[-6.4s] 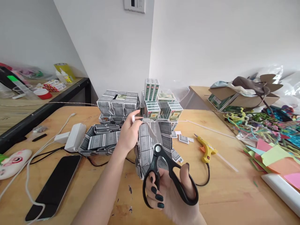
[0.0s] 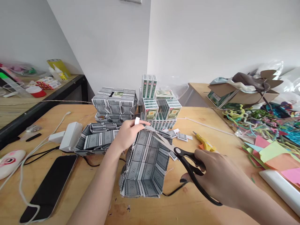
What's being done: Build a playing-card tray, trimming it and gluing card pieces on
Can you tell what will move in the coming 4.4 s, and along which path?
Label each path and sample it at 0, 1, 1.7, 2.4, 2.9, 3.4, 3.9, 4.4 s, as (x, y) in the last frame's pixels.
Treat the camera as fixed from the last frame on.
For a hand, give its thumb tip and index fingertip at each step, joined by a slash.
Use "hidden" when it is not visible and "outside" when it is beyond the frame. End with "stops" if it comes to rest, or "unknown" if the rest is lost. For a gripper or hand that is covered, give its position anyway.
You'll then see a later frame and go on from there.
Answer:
black-handled scissors: (183, 156) (184, 147) (185, 148) (187, 159) (188, 155) stops
left hand: (144, 125)/(150, 126) (144, 127)/(150, 127) (146, 128)/(151, 128) (147, 128)/(153, 129) stops
right hand: (185, 173)/(200, 171) (194, 153)/(204, 156) (199, 153)/(206, 160) (188, 171)/(203, 178) (189, 169)/(201, 166) (195, 160)/(202, 162) (194, 159)/(206, 162) (192, 163)/(205, 165)

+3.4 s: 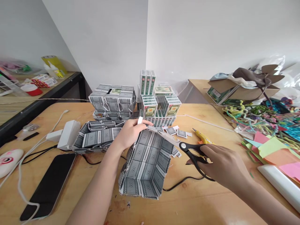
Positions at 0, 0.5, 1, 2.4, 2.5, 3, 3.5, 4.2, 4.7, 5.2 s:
open playing-card tray: (147, 163) (146, 163) (146, 164) (145, 165) (147, 166) (144, 165) (144, 165) (143, 169) stops
black-handled scissors: (187, 149) (187, 149) (186, 150) (185, 149) (186, 150) (188, 158) (186, 154) (184, 147) stops
right hand: (194, 156)/(202, 158) (193, 156)/(205, 159) (191, 160)/(204, 161) (196, 157)/(202, 160) (191, 158)/(200, 162) (192, 172)/(201, 179) (187, 170)/(201, 168) (192, 154)/(202, 160) (197, 153)/(203, 160) (194, 154)/(203, 161)

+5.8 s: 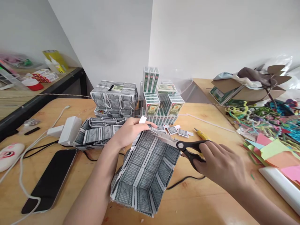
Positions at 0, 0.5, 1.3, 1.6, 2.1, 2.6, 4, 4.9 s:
open playing-card tray: (145, 171) (146, 173) (145, 172) (144, 170) (146, 172) (147, 169) (146, 161) (148, 159)
black-handled scissors: (185, 148) (185, 147) (185, 149) (186, 150) (190, 155) (191, 155) (190, 157) (187, 159)
left hand: (149, 126)/(156, 128) (150, 127)/(157, 129) (149, 126)/(157, 128) (150, 126)/(157, 128) (151, 127)/(158, 130) (154, 127)/(158, 127) (149, 123)/(153, 123) (149, 124)/(154, 123)
right hand: (197, 152)/(204, 158) (193, 152)/(202, 158) (194, 155)/(205, 161) (188, 163)/(200, 162) (192, 169)/(203, 171) (194, 170)/(209, 169) (192, 174)/(207, 172) (184, 176)/(206, 180)

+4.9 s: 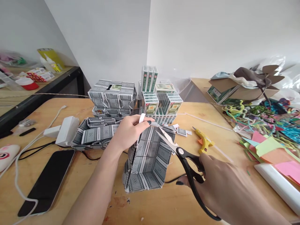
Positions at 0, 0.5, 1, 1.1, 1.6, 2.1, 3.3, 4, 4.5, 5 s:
open playing-card tray: (148, 157) (148, 157) (147, 157) (147, 157) (147, 157) (148, 157) (147, 153) (147, 151) stops
black-handled scissors: (186, 157) (186, 149) (188, 151) (187, 152) (186, 153) (186, 154) (187, 157) (185, 153) stops
right hand: (184, 174)/(204, 178) (196, 160)/(208, 161) (189, 167)/(205, 163) (190, 167)/(204, 163) (189, 168)/(205, 169) (188, 171)/(203, 171) (186, 174)/(205, 171) (181, 170)/(198, 167) (184, 172)/(202, 170) (185, 171)/(205, 169)

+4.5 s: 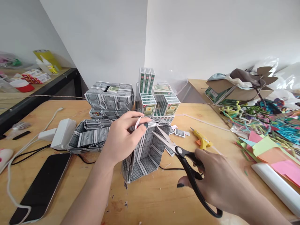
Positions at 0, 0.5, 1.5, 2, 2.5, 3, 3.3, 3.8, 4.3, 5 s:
open playing-card tray: (145, 153) (145, 152) (143, 154) (148, 160) (146, 162) (145, 163) stops
black-handled scissors: (184, 156) (184, 154) (184, 145) (189, 145) (182, 146) stops
left hand: (146, 125)/(151, 121) (145, 124)/(151, 120) (143, 122)/(149, 120) (148, 124)/(152, 122) (146, 123)/(150, 124) (147, 123)/(151, 124) (147, 123)/(151, 125) (147, 124)/(151, 125) (148, 124)/(152, 125) (148, 125)/(153, 127)
right hand: (182, 174)/(200, 172) (183, 173)/(202, 171) (184, 157)/(198, 157) (186, 165)/(192, 161) (184, 156)/(193, 154) (197, 148)/(202, 152) (198, 148)/(205, 154) (195, 149)/(205, 153) (190, 150)/(201, 151) (194, 148)/(202, 154)

